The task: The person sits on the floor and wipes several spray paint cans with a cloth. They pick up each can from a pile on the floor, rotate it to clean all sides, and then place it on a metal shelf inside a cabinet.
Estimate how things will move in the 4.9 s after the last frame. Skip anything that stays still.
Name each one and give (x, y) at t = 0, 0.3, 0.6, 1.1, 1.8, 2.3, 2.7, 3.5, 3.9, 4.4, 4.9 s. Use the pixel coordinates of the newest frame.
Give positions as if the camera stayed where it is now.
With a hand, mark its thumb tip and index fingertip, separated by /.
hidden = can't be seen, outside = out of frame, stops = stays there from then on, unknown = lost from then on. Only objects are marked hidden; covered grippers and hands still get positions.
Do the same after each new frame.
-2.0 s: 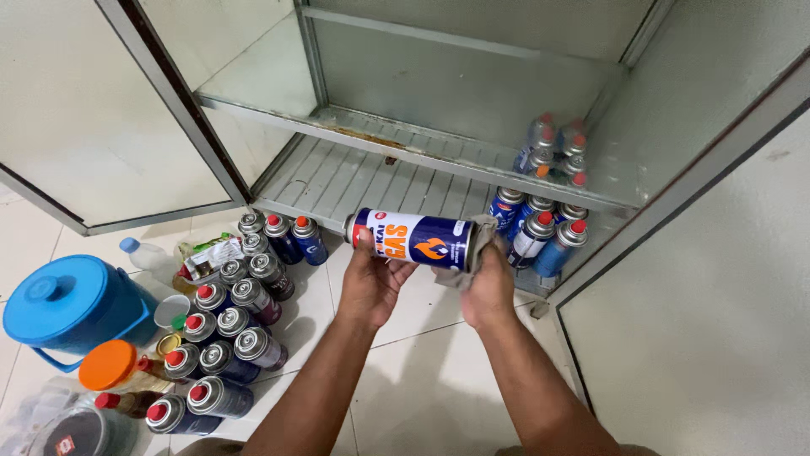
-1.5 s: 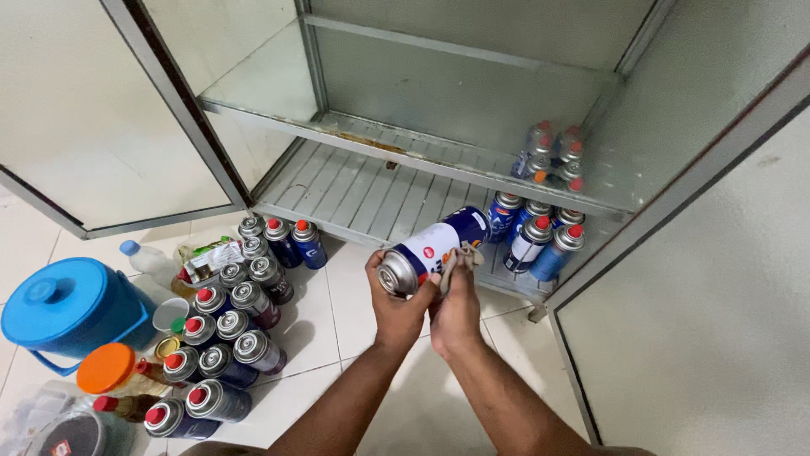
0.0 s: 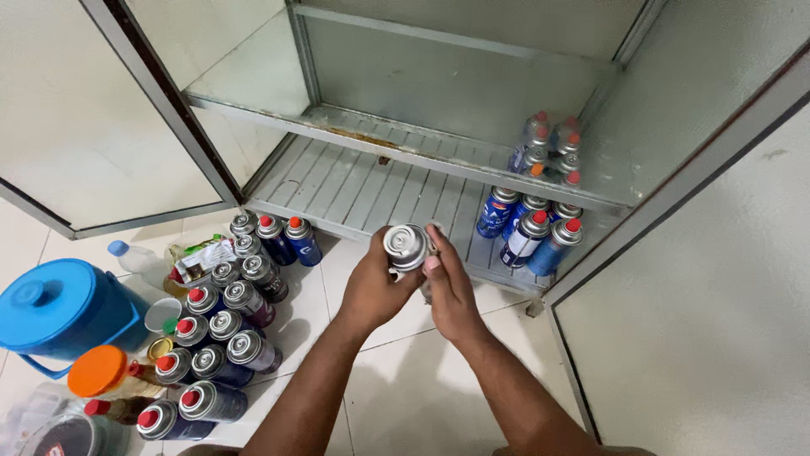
blue and white gas can: (406, 251) (435, 273) (425, 255) (428, 265) (425, 256) (428, 260) (447, 246) (485, 228) (490, 223) stops
grey cloth: (429, 271) (452, 250) (448, 278) (445, 252) (449, 238) (446, 267) (464, 259) (487, 263) (491, 259) (489, 266) (490, 258)
left hand: (425, 270)/(396, 229) (449, 314)/(438, 249) (444, 280)/(420, 229) (438, 300)/(428, 236) (446, 279)/(417, 232) (447, 273)/(417, 238) (462, 262)/(437, 237) (495, 249)/(473, 224) (495, 245)/(476, 223) (488, 250)/(466, 235) (479, 249)/(476, 239)
right hand: (434, 260)/(431, 230) (470, 236)/(440, 230) (467, 243)/(446, 235) (466, 247)/(441, 227) (467, 254)/(450, 227) (453, 271)/(444, 239) (457, 278)/(466, 241) (481, 266)/(493, 245) (485, 263)/(499, 240) (468, 263)/(486, 254) (478, 260)/(494, 243)

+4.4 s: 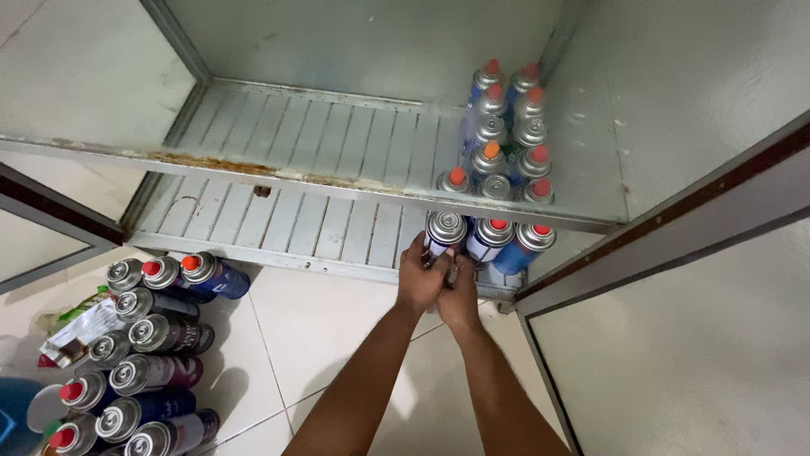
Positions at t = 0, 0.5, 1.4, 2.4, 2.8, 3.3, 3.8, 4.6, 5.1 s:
blue and white gas can: (444, 237) (448, 231) (450, 209) (433, 218) stops
blue and white gas can: (172, 436) (172, 436) (172, 436) (172, 436) (172, 436) (172, 436) (131, 421) (307, 366) (386, 352)
grey cloth: (452, 270) (453, 258) (445, 247) (416, 270) (384, 280) (295, 329) (263, 369) (359, 274) (397, 300)
left hand: (449, 253)/(421, 233) (438, 248)/(434, 233) (435, 234)/(436, 226) (385, 251)/(388, 243) (332, 259)/(336, 250) (246, 346)/(220, 325) (193, 407)/(184, 390) (313, 356)/(298, 330) (373, 368)/(386, 311)
right hand: (427, 271)/(448, 253) (439, 263)/(455, 239) (422, 257)/(449, 230) (414, 276)/(424, 253) (380, 281)/(386, 261) (295, 335)/(293, 309) (263, 378)/(261, 350) (368, 294)/(372, 249) (411, 317)/(424, 267)

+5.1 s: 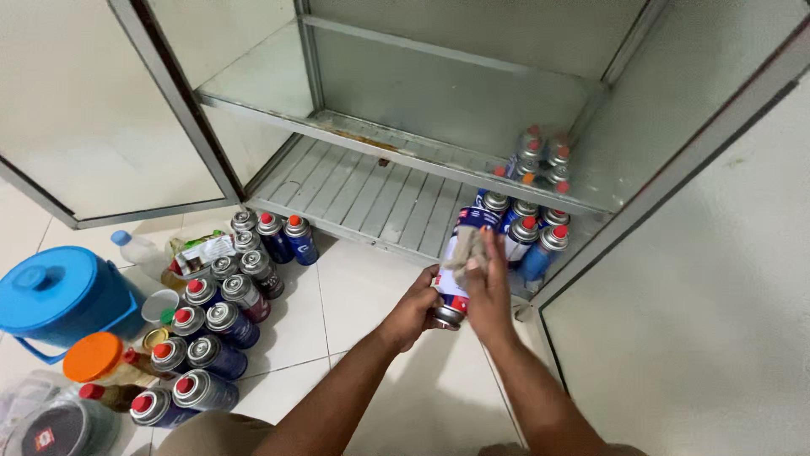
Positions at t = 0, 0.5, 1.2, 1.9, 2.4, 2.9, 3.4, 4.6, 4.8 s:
blue and white gas can: (463, 266) (446, 260) (406, 259) (421, 300) (415, 319) (422, 316) (404, 307) (428, 296) (431, 290)
grey cloth: (466, 251) (437, 271) (401, 276) (468, 261) (479, 290) (482, 251) (459, 267) (496, 265) (499, 266)
left hand: (441, 296)/(450, 268) (422, 256)/(447, 257) (398, 260)/(413, 250) (419, 272)/(436, 278) (409, 293)/(424, 314) (406, 280)/(439, 315) (388, 270)/(426, 309) (433, 291)/(417, 284) (455, 300)/(425, 266)
right hand: (475, 262)/(488, 232) (449, 278)/(466, 242) (411, 299)/(427, 252) (476, 240)/(457, 239) (460, 266)/(448, 265) (494, 231)/(491, 227) (474, 255)/(445, 255) (481, 244)/(487, 260) (485, 241)/(485, 257)

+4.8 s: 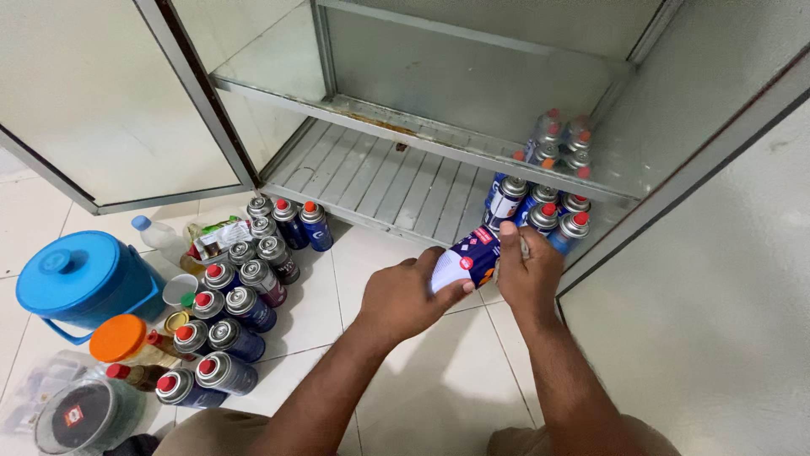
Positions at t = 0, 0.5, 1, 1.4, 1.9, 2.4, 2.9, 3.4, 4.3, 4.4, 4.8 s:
blue and white gas can: (454, 274) (455, 294) (465, 285) (458, 286) (418, 249) (436, 251) (451, 257) (434, 241) (426, 253) (417, 239) (424, 246)
grey cloth: (519, 251) (512, 253) (531, 248) (487, 228) (415, 250) (450, 240) (477, 258) (452, 270) (433, 260) (427, 259) (441, 260)
left hand: (475, 285)/(443, 250) (450, 268)/(468, 289) (484, 298)/(450, 264) (450, 266)/(453, 255) (380, 229)/(422, 227) (408, 245)/(416, 224) (437, 261)/(431, 227) (422, 241)/(416, 212) (411, 239)/(413, 220) (407, 241)/(399, 216) (401, 234)/(420, 217)
right hand: (504, 225)/(504, 242) (514, 233)/(498, 229) (514, 228)/(517, 238) (484, 245)/(498, 213) (418, 293)/(406, 252) (436, 273)/(450, 228) (495, 242)/(472, 227) (444, 285)/(466, 243) (437, 275)/(442, 224) (425, 285)/(423, 238) (429, 274)/(464, 223)

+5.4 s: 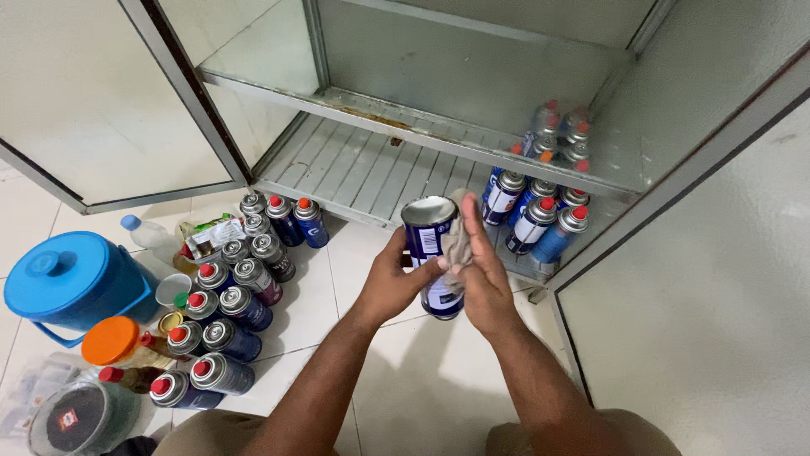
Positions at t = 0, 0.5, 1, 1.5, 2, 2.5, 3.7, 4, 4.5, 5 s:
blue and white gas can: (435, 257) (418, 229) (405, 224) (414, 234) (441, 245) (433, 240) (443, 242) (455, 275) (423, 236) (423, 231)
grey cloth: (457, 243) (438, 255) (434, 249) (435, 263) (451, 263) (458, 260) (462, 262) (475, 269) (446, 259) (444, 258)
left hand: (440, 265)/(424, 234) (423, 244)/(402, 210) (415, 235)/(398, 216) (426, 242)/(416, 227) (432, 244)/(439, 233) (398, 235)/(425, 224) (416, 231)/(424, 220) (442, 255)/(440, 242) (431, 245)/(417, 222) (432, 249)/(426, 227)
right hand: (463, 267)/(469, 199) (443, 268)/(459, 209) (424, 273)/(446, 210) (430, 283)/(450, 214) (426, 277)/(463, 207) (431, 283)/(466, 209) (432, 276)/(461, 222) (498, 235)/(498, 207) (442, 262)/(457, 215) (431, 265)/(458, 213)

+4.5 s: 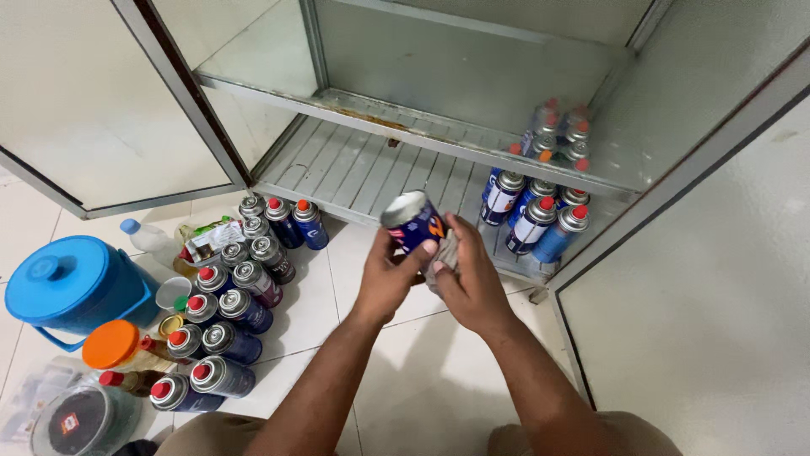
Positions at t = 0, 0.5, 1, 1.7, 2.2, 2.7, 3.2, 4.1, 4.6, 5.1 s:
blue and white gas can: (420, 236) (420, 231) (438, 264) (415, 239) (437, 274) (392, 253) (415, 269) (422, 246) (391, 226) (410, 228)
grey cloth: (443, 258) (441, 258) (454, 263) (436, 263) (455, 248) (404, 264) (428, 247) (449, 236) (424, 255) (444, 254)
left hand: (428, 245)/(414, 222) (429, 249)/(423, 227) (434, 255)/(426, 238) (399, 235)/(398, 215) (437, 256)/(427, 238) (367, 217)/(390, 220) (411, 241)/(416, 221) (431, 254)/(406, 216) (404, 228)/(379, 207) (403, 244)/(403, 220)
right hand: (439, 262)/(453, 215) (428, 265)/(454, 212) (423, 283)/(464, 208) (443, 279)/(450, 218) (456, 264)/(468, 214) (402, 290)/(404, 242) (430, 261)/(440, 213) (449, 245)/(454, 210) (415, 282)/(434, 214) (421, 276)/(450, 216)

